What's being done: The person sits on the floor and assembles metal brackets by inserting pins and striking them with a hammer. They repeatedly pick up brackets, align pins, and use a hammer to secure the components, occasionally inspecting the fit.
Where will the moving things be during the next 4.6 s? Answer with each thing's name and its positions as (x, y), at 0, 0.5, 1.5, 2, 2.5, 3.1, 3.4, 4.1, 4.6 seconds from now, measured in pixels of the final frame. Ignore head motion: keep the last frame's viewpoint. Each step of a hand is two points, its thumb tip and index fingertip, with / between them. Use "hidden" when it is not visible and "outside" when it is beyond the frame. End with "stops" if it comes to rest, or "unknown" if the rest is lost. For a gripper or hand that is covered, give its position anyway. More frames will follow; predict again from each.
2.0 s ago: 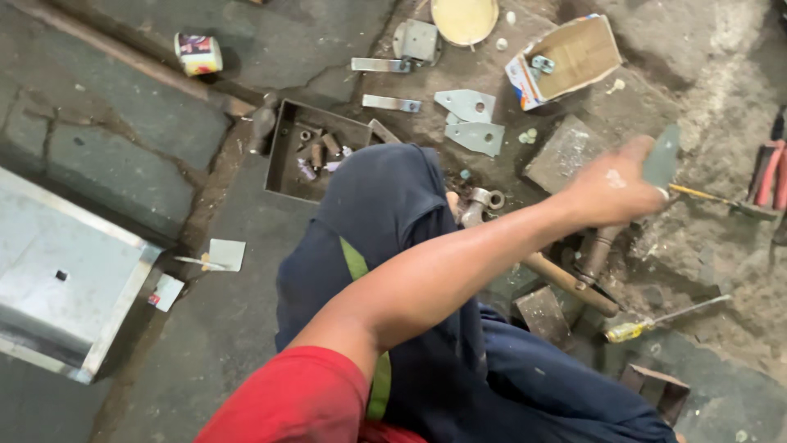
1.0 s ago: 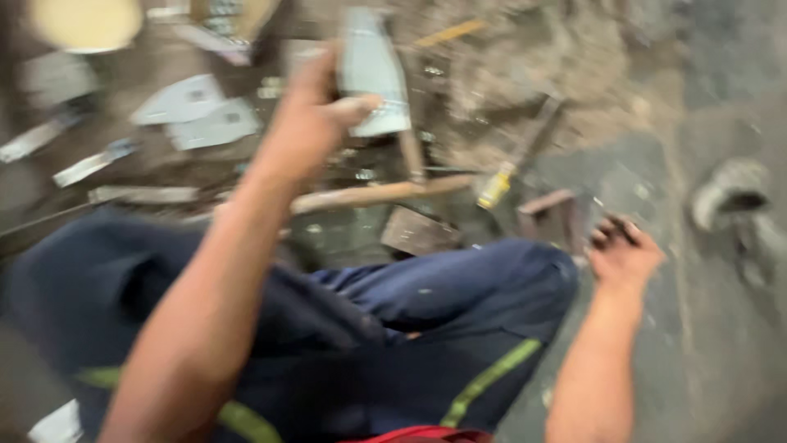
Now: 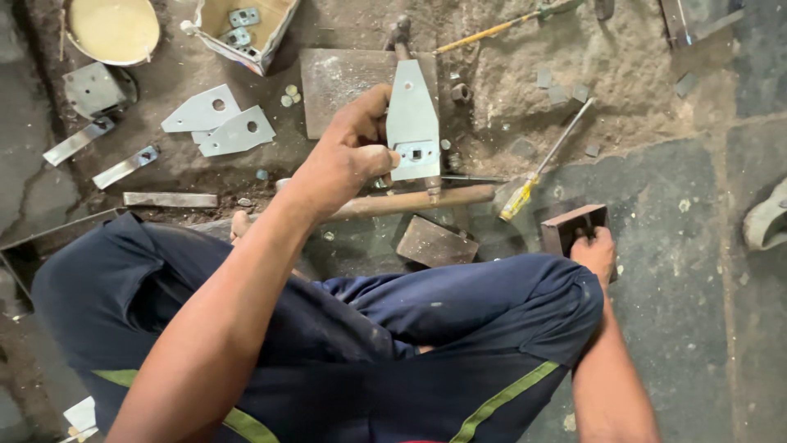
tapered grey metal plate with small square-holed bracket: (413, 122) (404, 119) (399, 123) (396, 120) (390, 139) (387, 127) stops
left hand: (392, 160)/(422, 103) (401, 148)/(413, 101) (401, 151)/(412, 104) (395, 150)/(400, 113) (392, 147)/(394, 130) (388, 133)/(391, 117) (393, 139)/(395, 119) (398, 149)/(399, 129) (390, 147)/(390, 130)
right hand: (580, 233)/(589, 231) (584, 243)/(590, 242) (471, 160)/(474, 148) (420, 153)/(419, 137) (456, 152)/(453, 135) (473, 136)/(467, 127) (459, 145)/(451, 128) (410, 163)/(413, 154) (407, 164)/(406, 150)

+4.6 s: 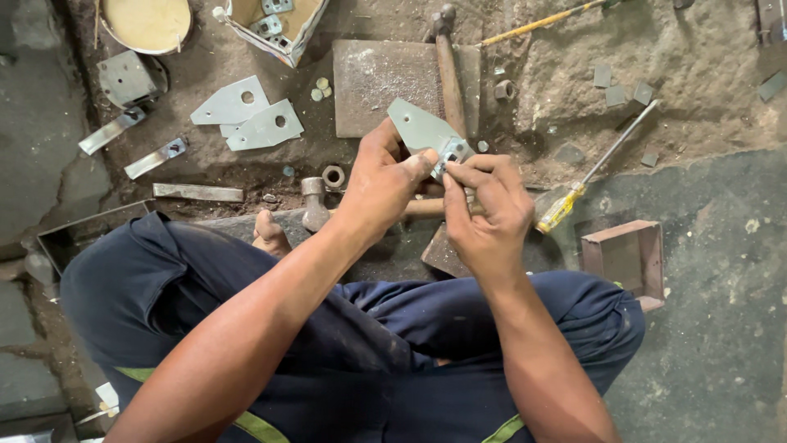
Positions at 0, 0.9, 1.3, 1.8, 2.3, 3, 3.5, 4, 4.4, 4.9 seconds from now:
tapered grey metal plate with small square-holed bracket: (429, 138) (418, 136) (425, 138) (423, 137) (434, 153) (443, 146) (447, 145) (473, 295) (481, 308) (487, 307)
left hand: (432, 152)/(434, 132) (425, 153)/(426, 133) (423, 171)/(432, 138) (421, 167)/(431, 135) (429, 177)/(440, 138) (436, 182)/(443, 122) (443, 193)/(460, 134) (455, 258)/(441, 255) (450, 279)/(443, 292) (456, 282)/(451, 284)
right hand: (448, 177)/(449, 163) (438, 177)/(444, 168) (448, 174)/(454, 165) (451, 180)/(444, 174) (468, 169)/(462, 161) (464, 180)/(485, 127) (462, 190)/(461, 171) (476, 269)/(519, 269) (494, 288)/(526, 288) (496, 279)/(537, 281)

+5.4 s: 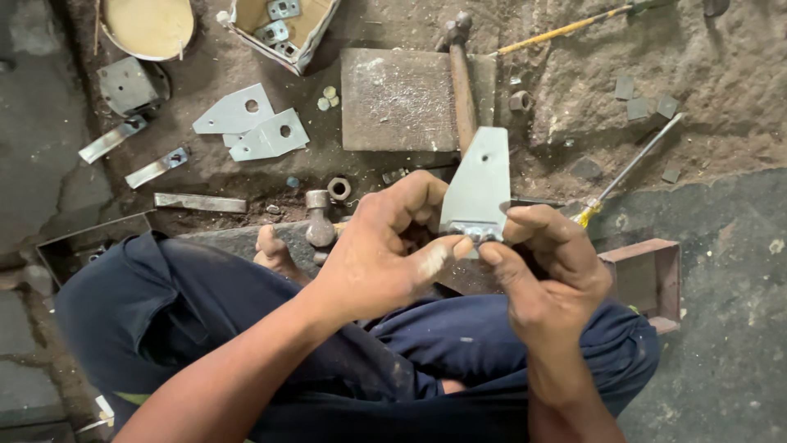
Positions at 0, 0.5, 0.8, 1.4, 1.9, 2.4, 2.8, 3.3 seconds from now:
tapered grey metal plate with small square-holed bracket: (477, 191) (451, 177) (448, 174) (441, 176) (435, 178) (511, 394) (507, 406) (511, 384)
left hand: (472, 245)/(465, 215) (452, 222)/(455, 203) (448, 218)/(449, 200) (437, 218)/(445, 198) (426, 223)/(433, 203) (489, 366)/(499, 353) (482, 361)/(500, 335) (480, 354)/(489, 341)
right hand: (493, 247)/(520, 220) (468, 230)/(475, 216) (458, 234)/(469, 217) (449, 228)/(461, 213) (443, 232)/(450, 214) (488, 343)/(523, 346) (547, 362)/(570, 366) (531, 363)/(555, 345)

